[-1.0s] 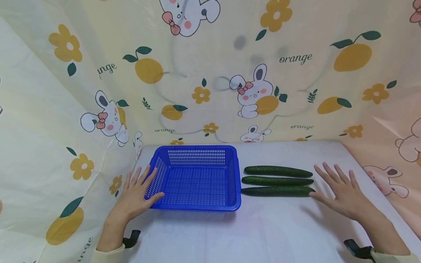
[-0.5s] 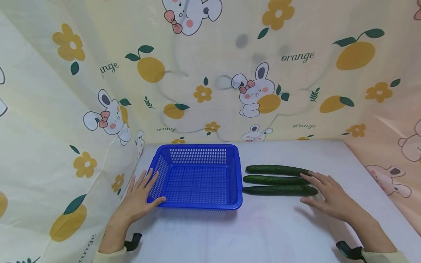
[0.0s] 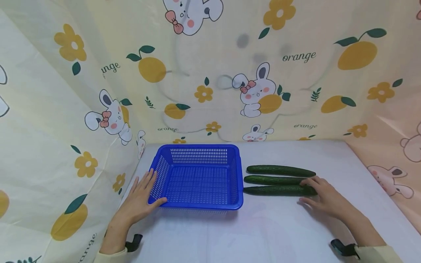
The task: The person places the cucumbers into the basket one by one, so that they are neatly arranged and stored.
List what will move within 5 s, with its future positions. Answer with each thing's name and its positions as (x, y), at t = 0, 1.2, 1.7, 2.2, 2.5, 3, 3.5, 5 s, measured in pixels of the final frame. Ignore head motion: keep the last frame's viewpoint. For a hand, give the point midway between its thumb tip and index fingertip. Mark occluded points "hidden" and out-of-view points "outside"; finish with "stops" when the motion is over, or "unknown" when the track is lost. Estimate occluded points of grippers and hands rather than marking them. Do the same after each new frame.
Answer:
dark green tapered cucumber: (281, 191) (305, 174) (263, 168) (221, 171) (204, 176) (194, 181) (193, 183) (199, 182)
right hand: (303, 193) (322, 177) (288, 170) (242, 172) (224, 176) (211, 180) (213, 184) (287, 176)

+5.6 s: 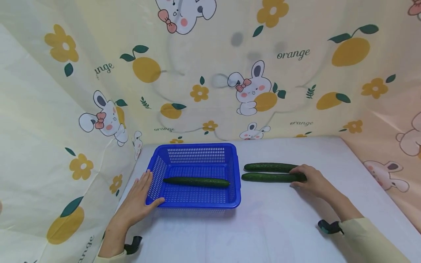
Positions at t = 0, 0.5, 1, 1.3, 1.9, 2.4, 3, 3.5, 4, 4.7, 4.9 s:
slender green cucumber: (276, 178) (276, 178) (282, 168) (274, 161) (230, 169) (199, 179) (192, 183) (192, 188) (197, 195) stops
right hand: (294, 180) (295, 180) (300, 171) (292, 165) (248, 171) (219, 179) (207, 183) (209, 182) (233, 163) (274, 165) (283, 167)

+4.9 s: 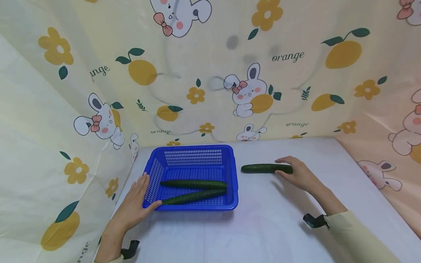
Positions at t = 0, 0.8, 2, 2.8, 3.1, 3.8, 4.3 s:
slightly curved green cucumber: (274, 168) (274, 169) (275, 153) (214, 156) (201, 160) (194, 168) (192, 171)
right hand: (279, 168) (289, 170) (293, 156) (236, 155) (221, 158) (211, 165) (209, 169)

